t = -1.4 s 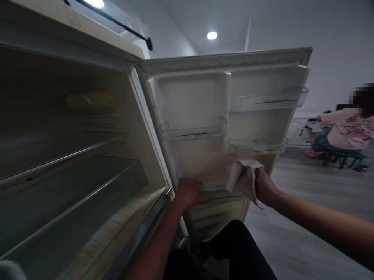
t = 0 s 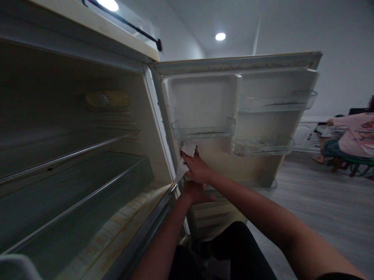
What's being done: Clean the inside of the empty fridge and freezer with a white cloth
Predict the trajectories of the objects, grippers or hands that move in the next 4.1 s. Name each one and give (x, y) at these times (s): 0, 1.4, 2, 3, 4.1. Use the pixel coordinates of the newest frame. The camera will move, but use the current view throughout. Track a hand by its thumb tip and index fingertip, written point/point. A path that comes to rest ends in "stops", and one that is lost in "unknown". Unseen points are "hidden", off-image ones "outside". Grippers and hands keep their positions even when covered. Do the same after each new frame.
white cloth: (186, 157) (198, 161) (231, 174) (233, 180) (233, 181)
left hand: (215, 199)/(206, 185) (218, 195)/(210, 186) (216, 196)/(209, 187) (211, 197)/(207, 192) (204, 199)/(208, 191)
right hand: (185, 172)/(180, 155) (203, 173)/(200, 171) (238, 178)/(234, 178) (236, 180)/(233, 184) (238, 182)/(234, 184)

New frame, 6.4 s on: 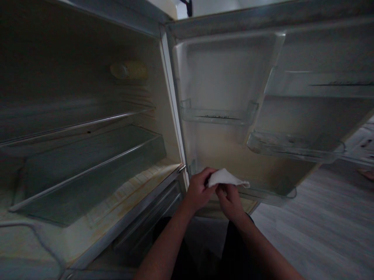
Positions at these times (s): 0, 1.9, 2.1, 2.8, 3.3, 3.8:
white cloth: (225, 178) hidden (231, 157) (211, 155) (242, 167) (245, 169)
left hand: (220, 181)/(220, 177) (208, 189)/(208, 178) (210, 190)/(209, 178) (206, 188)/(207, 178) stops

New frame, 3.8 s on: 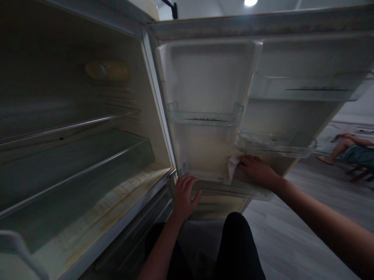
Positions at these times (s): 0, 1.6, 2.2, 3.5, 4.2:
white cloth: (235, 169) (265, 201) (204, 185) (198, 174) (258, 173)
left hand: (199, 190)/(198, 181) (194, 190)/(194, 182) (194, 195)/(192, 180) (191, 193)/(188, 175) (209, 185)/(206, 177)
right hand: (245, 168)/(240, 167) (244, 196)/(239, 201) (196, 182)/(190, 182) (190, 188)/(187, 183) (259, 177)/(259, 170)

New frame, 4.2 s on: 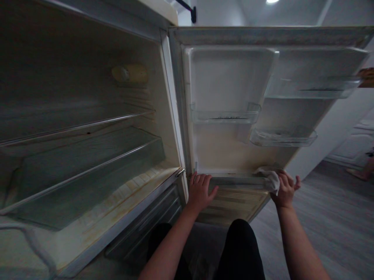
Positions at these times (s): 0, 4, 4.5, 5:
white cloth: (270, 180) hidden outside (184, 258)
white fridge door with clear shelves: (259, 112) (255, 213) outside (4, 130)

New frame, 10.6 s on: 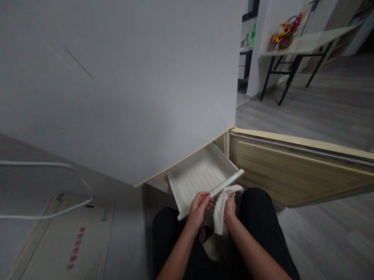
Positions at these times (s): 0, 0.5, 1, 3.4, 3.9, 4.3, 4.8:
white cloth: hidden (239, 190) (191, 179) (190, 192) (193, 192) (196, 192) (200, 192)
left hand: (209, 197)/(210, 196) (196, 199)/(193, 194) (195, 199)/(192, 196) (192, 198)/(184, 187) (187, 199)/(183, 188) (189, 197)/(184, 187) (190, 197)/(186, 188)

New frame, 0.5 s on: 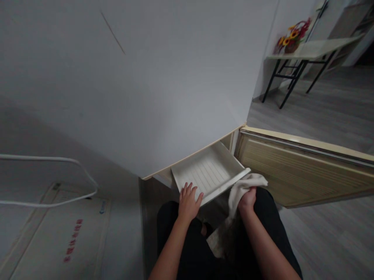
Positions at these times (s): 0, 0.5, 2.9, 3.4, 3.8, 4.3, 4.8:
white cloth: (244, 187) (195, 174) (194, 188) (197, 188) (200, 188) (204, 188) (201, 168)
left hand: (202, 195)/(199, 189) (201, 195)/(198, 192) (198, 193)/(190, 182) stops
right hand: (255, 182)/(245, 181) (193, 173)/(192, 166) (174, 171)/(173, 176) unknown

